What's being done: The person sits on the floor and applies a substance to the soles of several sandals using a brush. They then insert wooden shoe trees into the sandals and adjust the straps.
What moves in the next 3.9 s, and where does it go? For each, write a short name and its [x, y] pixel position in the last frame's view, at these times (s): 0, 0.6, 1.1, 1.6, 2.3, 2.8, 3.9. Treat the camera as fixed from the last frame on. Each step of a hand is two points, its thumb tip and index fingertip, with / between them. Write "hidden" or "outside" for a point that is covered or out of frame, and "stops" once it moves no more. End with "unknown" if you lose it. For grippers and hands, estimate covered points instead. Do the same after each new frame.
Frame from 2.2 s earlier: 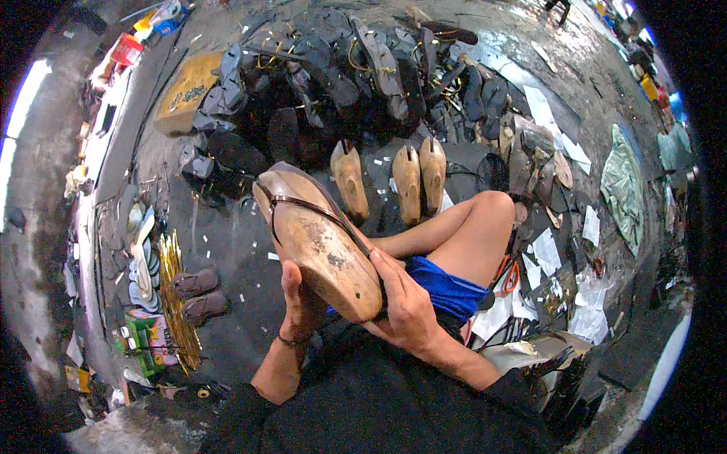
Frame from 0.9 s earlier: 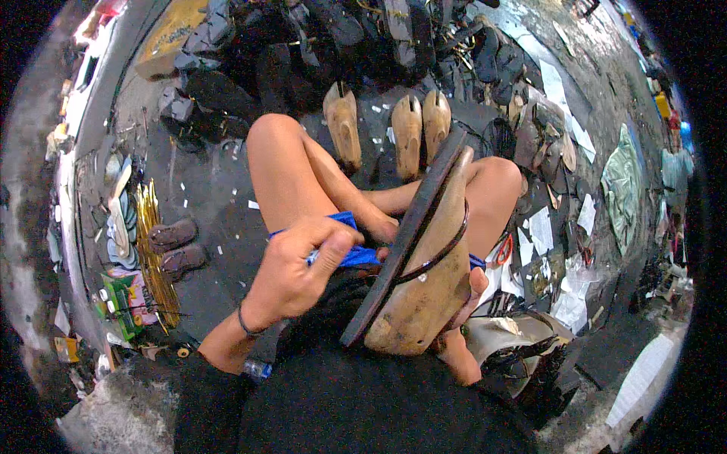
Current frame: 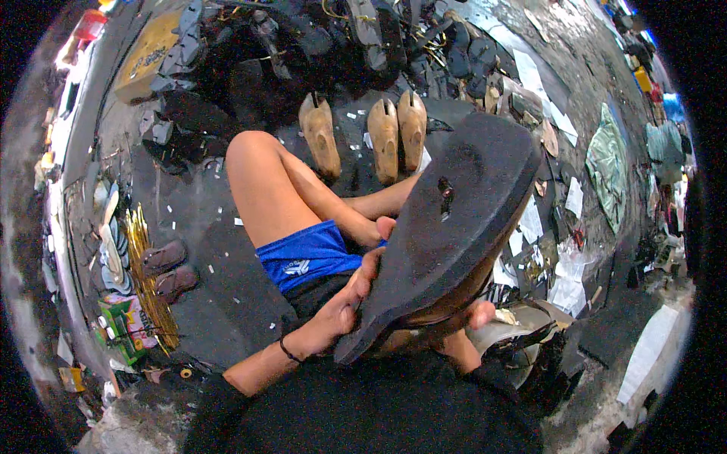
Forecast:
brown flip-flop with dark brown straps: [443, 233] [357, 225] [273, 170] [290, 173] [172, 292] [180, 301] [180, 301]
brown flip-flop with gold straps: [365, 17] [365, 17] [365, 17] [365, 17] [365, 17] [323, 108] [325, 300]
wooden shoe last: [449, 309] [371, 241] [309, 188] [363, 140] [351, 127] stops
left hand: [356, 308]/[371, 266] [324, 275]/[321, 239] [229, 174]/[273, 128] [235, 136]/[307, 111] [171, 299]/[172, 299] [246, 160]/[220, 127] [319, 321]/[322, 305]
right hand: [462, 281]/[412, 220] [333, 273]/[357, 222] [326, 258]/[364, 186] [369, 149]/[371, 131] [344, 63]/[351, 48] [367, 172]/[373, 148] [364, 314]/[346, 303]

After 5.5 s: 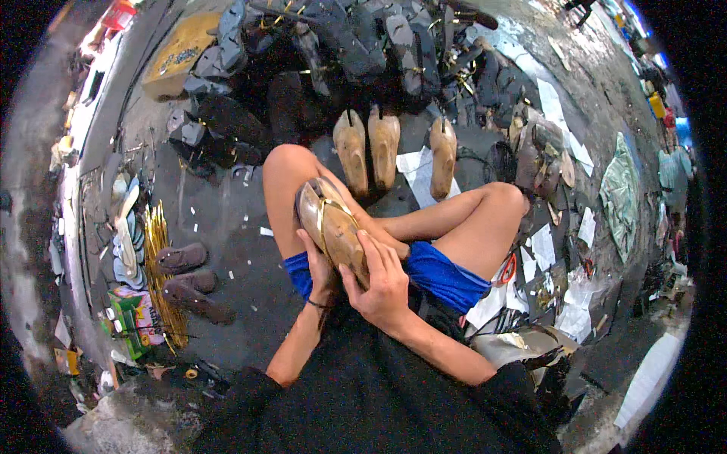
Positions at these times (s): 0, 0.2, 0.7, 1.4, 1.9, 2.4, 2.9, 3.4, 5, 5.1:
brown flip-flop with gold straps: [324, 233] [328, 224] [347, 205] [373, 269] [355, 197] [427, 253] [425, 281] [472, 248] [328, 192] [338, 218]
wooden shoe last: [338, 233] [347, 227] [358, 199] [355, 290] [356, 207] [445, 281] [450, 307] [465, 317] [424, 178] [408, 169]
left hand: [298, 231]/[331, 217] [311, 220]/[341, 204] [346, 192]/[357, 184] [306, 371]/[344, 269] [400, 299]/[297, 188] [376, 251]/[372, 253] [389, 324]/[385, 346] [399, 310]/[408, 280] [275, 168]/[327, 144] [310, 192]/[361, 180]
right hand: [351, 272]/[368, 237] [354, 262]/[373, 226] [361, 273]/[397, 207] [404, 319]/[399, 337] [367, 349]/[389, 233] [489, 284]/[432, 240] [481, 323]/[438, 286] [462, 336]/[444, 260] [420, 206]/[430, 186] [407, 178]/[414, 149]

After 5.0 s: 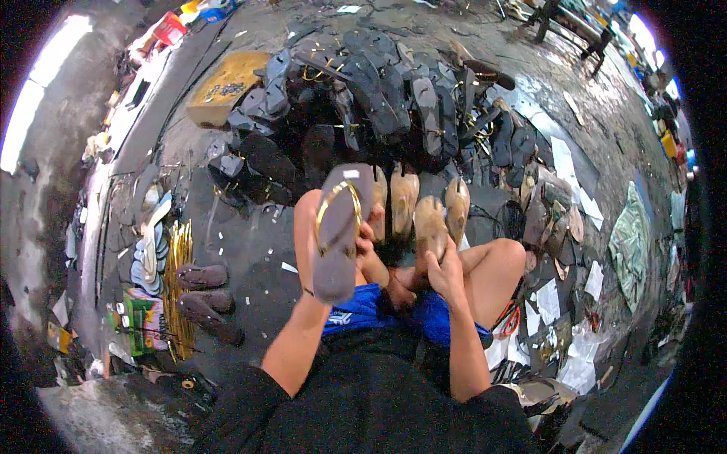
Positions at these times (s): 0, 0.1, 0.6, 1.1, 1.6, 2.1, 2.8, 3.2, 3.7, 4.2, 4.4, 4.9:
brown flip-flop with gold straps: [342, 233] [349, 255] [275, 244] [189, 345] [208, 349] stops
brown flip-flop with gold straps: [427, 113] [427, 113] [427, 113] [427, 113] [365, 230] [361, 369] [343, 291] [363, 285] [321, 254] [323, 261] [319, 258] [348, 260]
wooden shoe last: [431, 230] [415, 221] [422, 207] [422, 207] [422, 207] [422, 207] [422, 207] [437, 199] [424, 255] [430, 204] stops
wooden shoe last: [378, 199] [378, 199] [378, 199] [378, 199] [378, 199] [378, 199] [378, 199] [378, 199] [378, 199] [377, 188] [377, 206] [368, 279]
left hand: [300, 210]/[346, 195] [328, 235]/[372, 228] [269, 289]/[262, 272] [194, 339]/[194, 344] [349, 218]/[340, 192] [348, 375]/[356, 345] [348, 295]/[338, 273] [372, 294]/[380, 279] [319, 241]/[322, 228] [311, 249]/[328, 238] [314, 243]/[324, 230] [319, 258]/[351, 250]
right hand: [425, 255]/[436, 238] [414, 229]/[422, 203] [334, 217]/[340, 186] [418, 156]/[426, 138] [405, 289]/[408, 267] [388, 373]/[372, 348] [401, 245]/[409, 218] [427, 218]/[448, 199] [440, 267]/[442, 253] [367, 215]/[379, 209] [398, 212]/[404, 207] [387, 332]/[407, 297]

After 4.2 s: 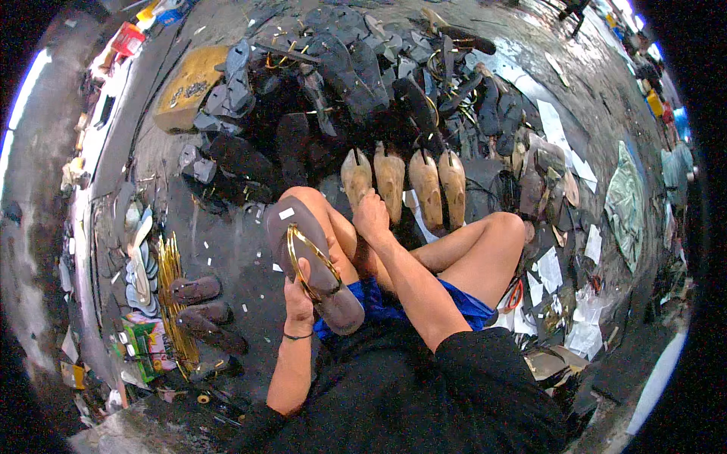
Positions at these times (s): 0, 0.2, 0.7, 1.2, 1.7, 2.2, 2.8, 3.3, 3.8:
brown flip-flop with gold straps: [312, 263] [308, 260] [338, 258] [329, 272] [340, 233] [347, 232] [369, 304] [357, 271] [424, 305]
wooden shoe last: [358, 182] [363, 204] [363, 298] [334, 275] [347, 243] [355, 247] [350, 332] [387, 306] [448, 327]
left hand: [297, 260]/[313, 243] [299, 253]/[308, 235] [308, 267]/[339, 251] [303, 280]/[335, 263] [335, 243]/[344, 232] [352, 228]/[362, 223] [303, 406]/[350, 310] [394, 407]/[361, 282] [398, 339]/[388, 348]
right hand: [351, 207]/[363, 198] [383, 203]/[389, 195] [389, 337]/[406, 299] [358, 316]/[372, 279] [364, 281]/[381, 246] [361, 310]/[385, 255] [402, 351]/[378, 362] [413, 347]/[377, 294] [497, 333]/[444, 302]

